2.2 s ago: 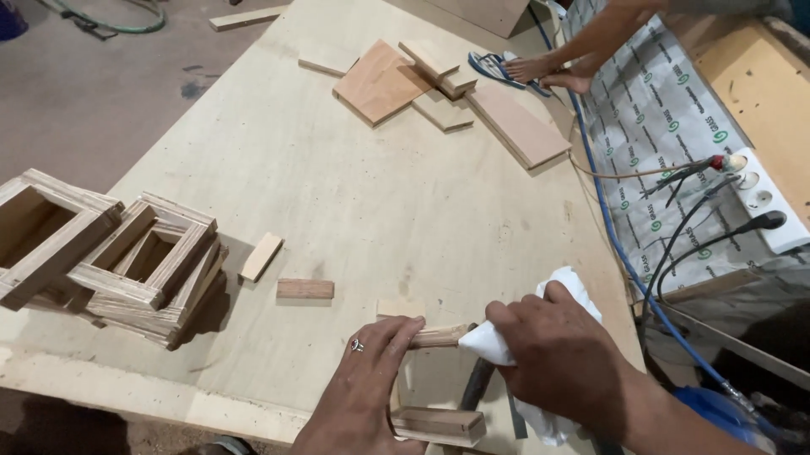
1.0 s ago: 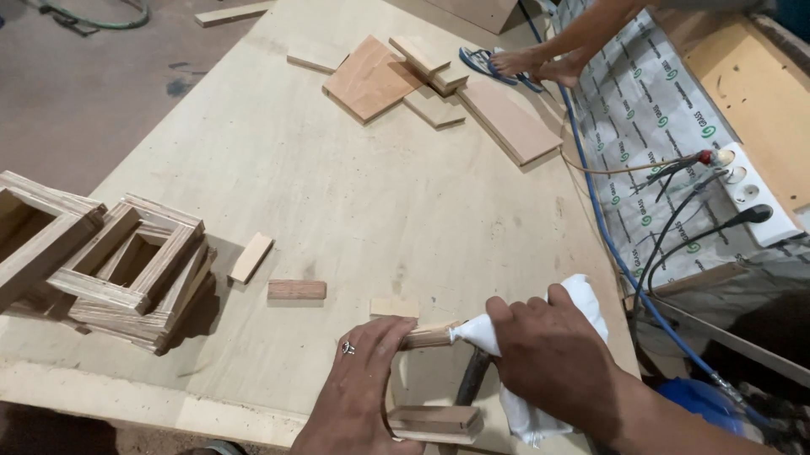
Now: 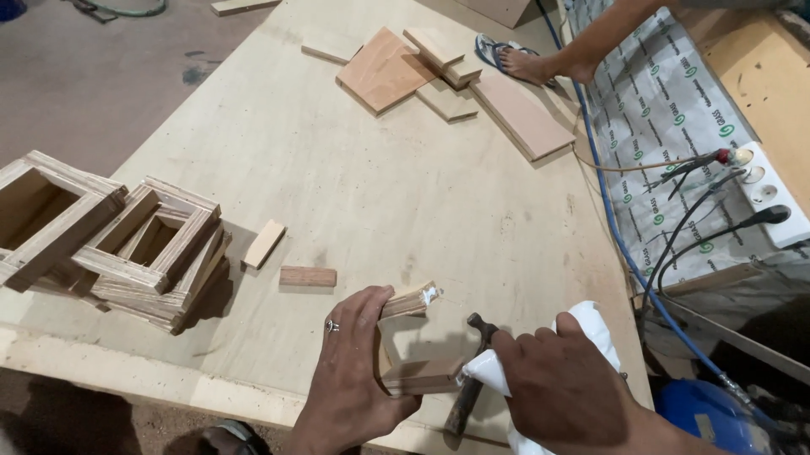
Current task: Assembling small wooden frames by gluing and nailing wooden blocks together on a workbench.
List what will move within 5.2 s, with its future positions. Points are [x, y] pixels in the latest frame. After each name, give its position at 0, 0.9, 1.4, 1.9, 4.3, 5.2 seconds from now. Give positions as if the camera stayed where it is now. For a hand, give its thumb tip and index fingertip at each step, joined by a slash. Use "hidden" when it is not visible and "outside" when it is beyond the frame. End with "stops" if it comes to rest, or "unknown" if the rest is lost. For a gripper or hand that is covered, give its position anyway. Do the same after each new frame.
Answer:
white plastic glue bag: [551, 364] [563, 319] [588, 345] stops
small U-shaped plywood frame: [405, 344] [390, 334] [390, 342] [390, 348] [420, 315] [420, 315]
pale rectangular wooden block: [413, 312] [413, 312] [413, 312] [440, 287] [687, 304] [618, 318]
left hand: [421, 388]/[387, 291] [391, 348]/[382, 302] unknown
right hand: [522, 376]/[511, 362] [555, 280]/[580, 283] [466, 295]/[477, 264] [454, 273]/[445, 285] [612, 322]/[615, 315] [593, 324]/[599, 317]

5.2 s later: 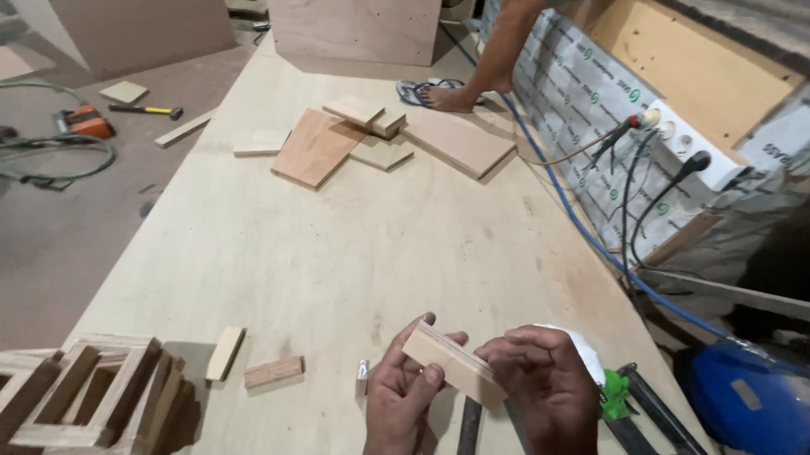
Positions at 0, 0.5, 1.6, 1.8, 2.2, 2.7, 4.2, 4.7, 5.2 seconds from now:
small U-shaped plywood frame: [364, 379] [364, 379] [399, 392] [405, 395] [407, 399] hidden [391, 411] stops
pale rectangular wooden block: [453, 363] [422, 391] [358, 379] [345, 383] [360, 389] [380, 376] [380, 399] stops
left hand: [440, 369]/[429, 318] [387, 376]/[424, 335] [329, 362]/[374, 330] [372, 387]/[365, 358] [340, 377]/[369, 354] [394, 420]/[349, 344] [400, 415]/[390, 389] [400, 426]/[397, 375] [406, 414]/[400, 383]
right hand: [494, 354]/[507, 342] [496, 402]/[490, 414] [454, 401]/[459, 362] [405, 438]/[431, 379] [396, 423]/[419, 374] [419, 412]/[435, 387] [389, 417]/[388, 391] [385, 417]/[387, 394] [389, 416]/[390, 401]

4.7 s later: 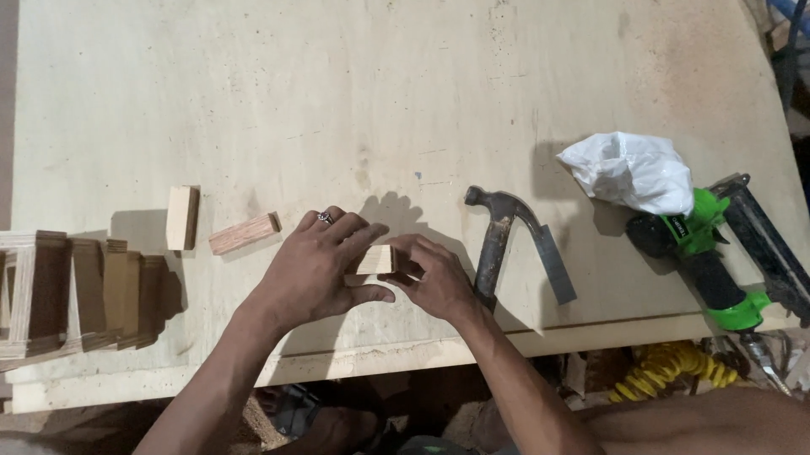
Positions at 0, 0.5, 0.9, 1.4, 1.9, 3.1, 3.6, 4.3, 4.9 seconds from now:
pale rectangular wooden block: [373, 260] [379, 261] [381, 262] [381, 262] [377, 260] [396, 258] hidden hidden [386, 246]
green and black nail gun: [716, 250] [716, 250] [716, 250] [716, 250] [716, 250] [627, 216] [449, 237] [448, 241] [522, 200]
left hand: [390, 298]/[384, 235] [398, 283]/[390, 245] [396, 280]/[392, 246] [396, 277]/[395, 243] [391, 278]/[393, 244] [409, 282]/[404, 245] [406, 267]/[389, 266] [405, 267]/[396, 264] [402, 271]/[383, 245]
right hand: [381, 276]/[382, 249] [386, 275]/[386, 258] [390, 272]/[388, 258] [393, 273]/[388, 257] [391, 276]/[385, 255] [640, 285]/[578, 181] [405, 302]/[387, 280] [381, 305]/[359, 284] [501, 269]/[460, 210]

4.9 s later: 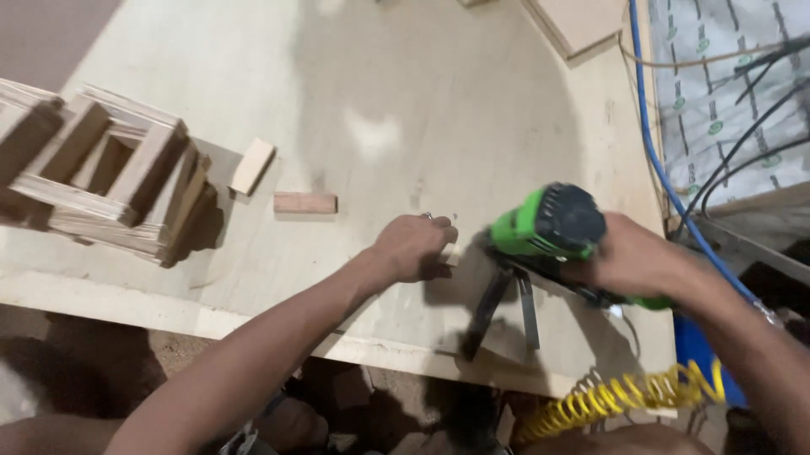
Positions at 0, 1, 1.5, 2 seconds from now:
small U-shaped plywood frame: [438, 262] [384, 262] [401, 281] [400, 276]
pale rectangular wooden block: [443, 250] [384, 242] [395, 268] [393, 264]
green and black nail gun: [563, 246] [506, 311] stops
left hand: [450, 273]/[439, 249] [376, 235]/[357, 197] [404, 285]/[409, 261] [398, 278]/[408, 254]
right hand: [567, 275]/[537, 235] [387, 271]/[404, 273] [399, 287]/[400, 262] [400, 282]/[400, 266]

